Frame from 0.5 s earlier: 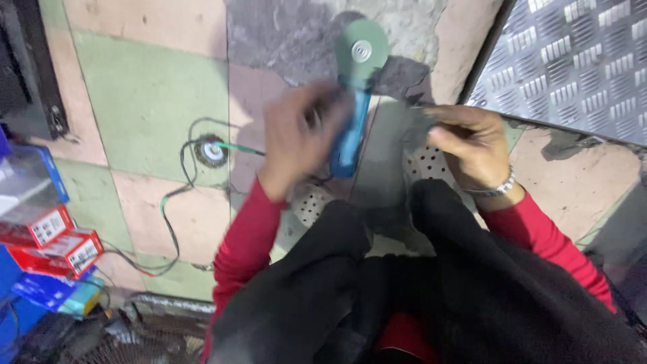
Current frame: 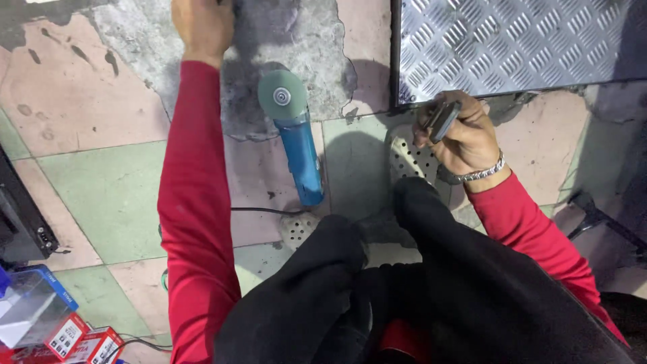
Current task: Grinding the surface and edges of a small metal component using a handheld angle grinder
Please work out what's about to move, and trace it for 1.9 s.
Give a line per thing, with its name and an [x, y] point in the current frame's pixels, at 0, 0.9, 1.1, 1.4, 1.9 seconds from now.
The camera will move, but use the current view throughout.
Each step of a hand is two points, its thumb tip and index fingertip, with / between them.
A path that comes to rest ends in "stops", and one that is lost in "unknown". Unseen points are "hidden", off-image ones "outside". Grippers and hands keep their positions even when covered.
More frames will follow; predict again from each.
dark metal brake pad: [444, 120] [397, 143] [394, 144] [404, 176] [401, 180]
small gray metal brake pad: hidden [375, 136] [372, 137] [389, 163] [386, 168]
left hand: outside [369, 151]/[364, 127] [367, 153]/[359, 128] [371, 181]/[363, 158] [366, 183]/[360, 160]
right hand: [445, 122]/[437, 105] [402, 151]/[404, 123] [399, 152]/[401, 124] [413, 168]/[418, 145] [410, 177]/[417, 152]

